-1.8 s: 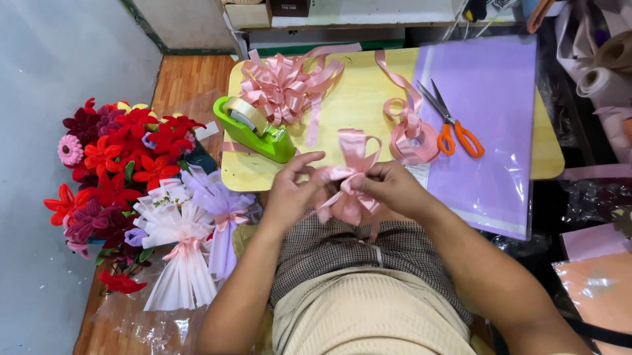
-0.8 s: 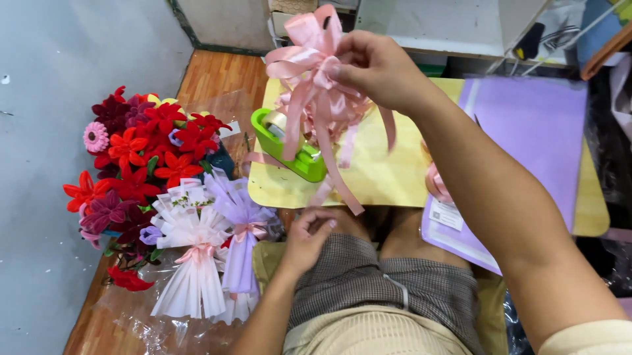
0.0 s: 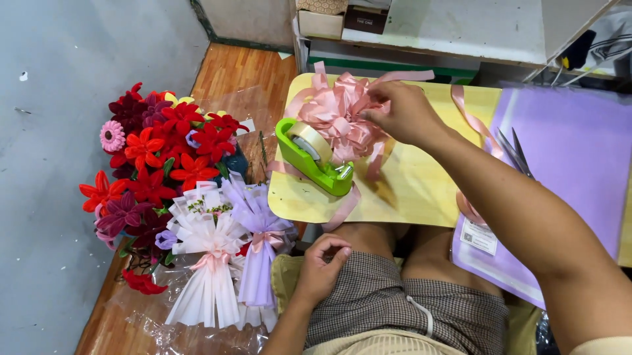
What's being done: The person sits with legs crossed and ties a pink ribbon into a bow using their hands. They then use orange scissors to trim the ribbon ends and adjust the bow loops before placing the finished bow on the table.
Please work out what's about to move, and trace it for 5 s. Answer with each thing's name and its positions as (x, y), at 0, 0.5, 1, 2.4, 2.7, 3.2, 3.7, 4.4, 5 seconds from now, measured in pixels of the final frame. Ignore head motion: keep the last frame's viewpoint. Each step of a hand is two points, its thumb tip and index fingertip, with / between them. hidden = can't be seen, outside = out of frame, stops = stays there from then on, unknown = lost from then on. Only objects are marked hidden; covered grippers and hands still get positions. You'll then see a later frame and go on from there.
pink ribbon bow: (346, 116) (361, 129) stops
pink ribbon roll: (467, 207) (467, 207) (471, 190) (461, 236) (465, 239) (492, 203) (523, 193) (585, 194) (613, 209)
length of pink ribbon: (472, 118) (472, 118) (472, 118) (479, 157) (458, 156) (394, 209) (355, 179) (310, 189) (418, 253)
left hand: (349, 249)/(349, 248) (363, 248)/(365, 247) (416, 250)/(417, 247) (449, 248)/(469, 230) (447, 248)/(441, 246) (393, 226)/(378, 227) (278, 183)/(277, 193) (198, 182)/(183, 212) (461, 298)/(470, 278)
right hand: (361, 115)/(365, 97) (531, 155)/(531, 146) (470, 230)/(471, 198) (454, 268)/(477, 196) (452, 268)/(469, 198) (486, 227)/(517, 167) (539, 202)/(551, 154) (562, 223)/(572, 199) (421, 274)/(422, 239)

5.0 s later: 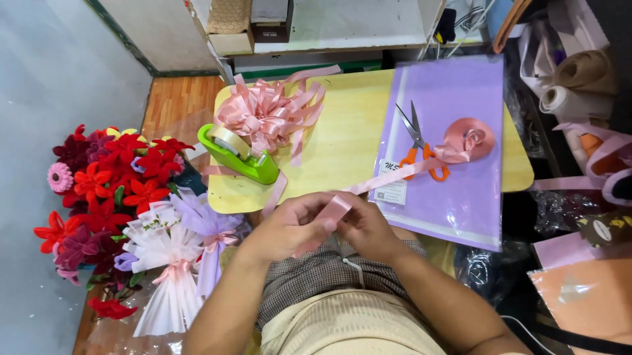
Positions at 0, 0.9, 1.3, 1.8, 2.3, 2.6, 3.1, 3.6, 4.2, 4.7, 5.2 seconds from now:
length of pink ribbon: (334, 211) (348, 145) (332, 141) (341, 163) (341, 173) (341, 173) (331, 173) (277, 137) (329, 154) (352, 155) (340, 165)
left hand: (337, 224)/(347, 209) (346, 133)/(349, 137) (329, 141)/(336, 139) (334, 172)/(327, 156) (342, 186)/(337, 178) (337, 175)/(337, 172) (333, 169)/(330, 166) (276, 142)/(272, 137) (329, 153)/(325, 149) (308, 153)/(341, 171) (338, 167)/(335, 161)
right hand: (329, 224)/(321, 194) (342, 177)/(367, 150) (363, 156)/(359, 153) (342, 176)/(343, 155) (340, 181)/(337, 175) (341, 177)/(341, 169) (339, 192)/(342, 173) (381, 205)/(372, 181) (337, 169)/(338, 156) (352, 154)/(352, 154) (339, 172)/(341, 169)

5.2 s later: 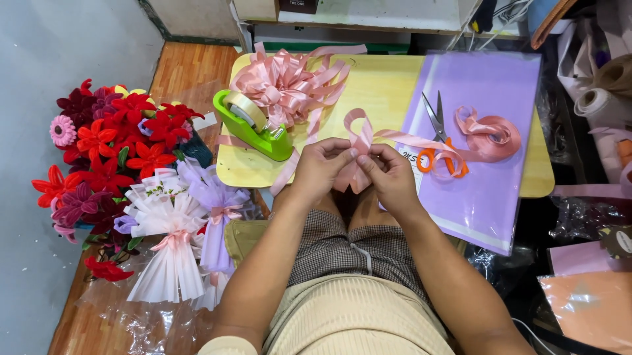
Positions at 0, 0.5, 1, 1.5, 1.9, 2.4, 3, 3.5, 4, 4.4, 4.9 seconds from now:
length of pink ribbon: (357, 150) (362, 151) (354, 148) (321, 125) (298, 113) (332, 144) (358, 172) (367, 186) (374, 193) (367, 190) (363, 188)
left hand: (360, 150)/(356, 144) (354, 150)/(358, 149) (351, 146)/(347, 142) (320, 123)/(318, 122) (292, 103)/(291, 106) (334, 137)/(335, 134) (362, 172)/(362, 167) (373, 183)/(371, 174) (375, 212)/(377, 205) (365, 195)/(365, 189) (365, 194)/(364, 186)
right hand: (360, 156)/(362, 152) (367, 151)/(368, 149) (352, 176)/(360, 153) (343, 210)/(348, 181) (370, 221)/(378, 186) (395, 168)/(397, 171) (364, 167)/(379, 152) (372, 166)/(378, 156) (389, 153)/(387, 148) (370, 193)/(367, 189) (365, 200)/(370, 191)

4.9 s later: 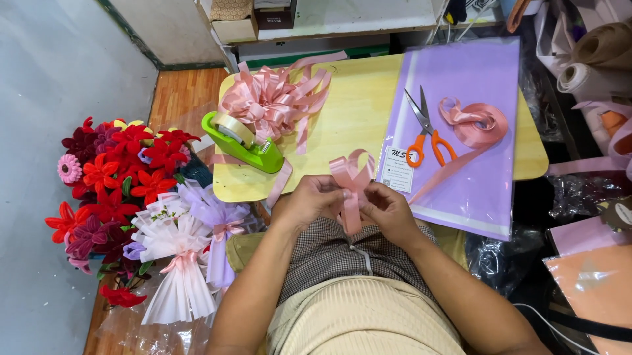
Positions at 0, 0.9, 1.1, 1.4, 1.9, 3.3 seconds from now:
length of pink ribbon: (353, 191) (353, 195) (354, 194) (354, 193) (341, 180) (325, 158)
left hand: (353, 197)/(352, 189) (355, 197)/(353, 190) (354, 196)/(351, 190) (359, 195)/(355, 186) (340, 182)/(337, 179) (326, 155)/(321, 153)
right hand: (356, 202)/(360, 193) (352, 192)/(352, 191) (354, 193)/(355, 193) (356, 189)/(356, 190) (347, 203)/(351, 187) (344, 200)/(351, 174)

